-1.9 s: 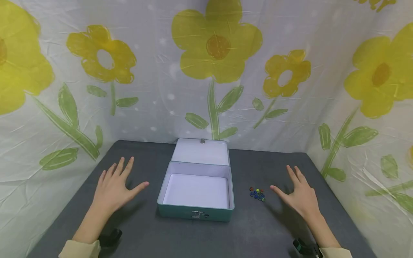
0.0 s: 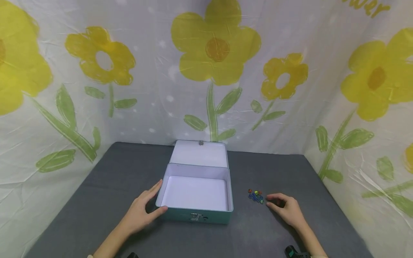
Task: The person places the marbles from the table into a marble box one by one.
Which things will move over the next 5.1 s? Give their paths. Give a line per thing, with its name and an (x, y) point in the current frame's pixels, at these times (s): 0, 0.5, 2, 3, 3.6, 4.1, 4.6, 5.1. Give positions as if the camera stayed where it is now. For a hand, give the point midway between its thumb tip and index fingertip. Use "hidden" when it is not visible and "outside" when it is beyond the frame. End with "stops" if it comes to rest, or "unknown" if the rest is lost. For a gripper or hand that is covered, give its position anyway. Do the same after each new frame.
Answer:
pale green glass marble: (262, 201) (262, 201) (263, 195) (241, 179) (222, 176) (208, 176) (202, 175) (195, 177)
right hand: (263, 201) (260, 201) (259, 194) (238, 180) (219, 177) (205, 176) (198, 177) (191, 178)

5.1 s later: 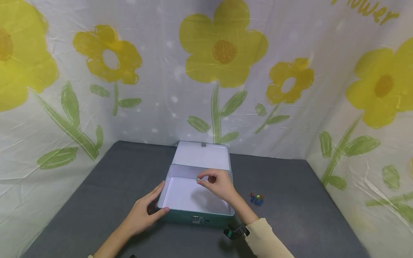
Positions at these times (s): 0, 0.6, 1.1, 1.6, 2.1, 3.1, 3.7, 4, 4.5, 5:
pale green glass marble: (197, 179) (193, 193) stops
right hand: (194, 180) (194, 184) (202, 180) (220, 183) (239, 188) (258, 202) stops

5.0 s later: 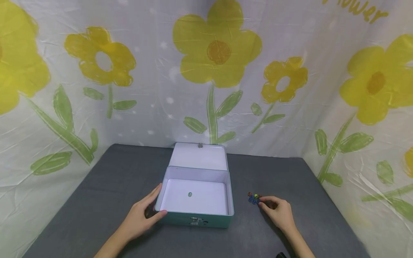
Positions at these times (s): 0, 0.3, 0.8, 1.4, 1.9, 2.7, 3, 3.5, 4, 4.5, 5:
blue glass marble: (259, 201) (260, 197) (262, 191) (253, 187) (237, 180) (218, 175) (210, 174) (201, 175) (195, 176) (196, 183) (195, 192)
right hand: (255, 201) (257, 198) (259, 193) (250, 188) (234, 182) (215, 176) (208, 174) (199, 175) (193, 177) stops

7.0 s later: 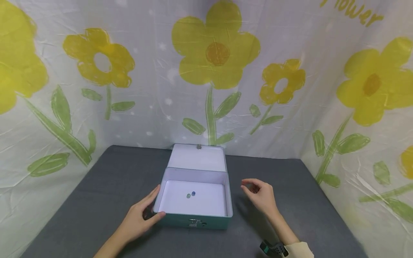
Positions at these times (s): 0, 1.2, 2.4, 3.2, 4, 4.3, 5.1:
blue glass marble: hidden hidden (258, 199) (256, 187) (245, 178) (231, 176) (213, 173)
right hand: (238, 184) (253, 199) (255, 199) (253, 188) (241, 179) (228, 176) (209, 173)

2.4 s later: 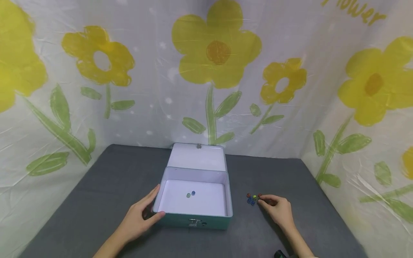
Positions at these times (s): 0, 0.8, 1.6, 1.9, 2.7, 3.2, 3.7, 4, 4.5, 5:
blue glass marble: (258, 199) (256, 187) (245, 177) (231, 175) (213, 173) (206, 175) (199, 174) (199, 177) (198, 187) (197, 192)
right hand: (255, 199) (253, 188) (241, 179) (228, 176) (210, 173) (202, 175) (196, 175) (195, 178) (196, 176) (200, 175)

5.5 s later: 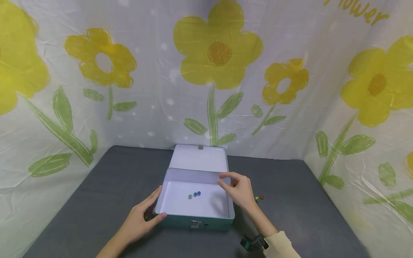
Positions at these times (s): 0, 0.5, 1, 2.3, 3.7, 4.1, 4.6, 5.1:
blue glass marble: (255, 205) (255, 205) (255, 205) (255, 205) (251, 204) (253, 198) (250, 188) (238, 184)
right hand: (215, 178) (235, 182) (250, 190) (253, 203) (248, 205) (250, 198) (246, 189) (234, 184)

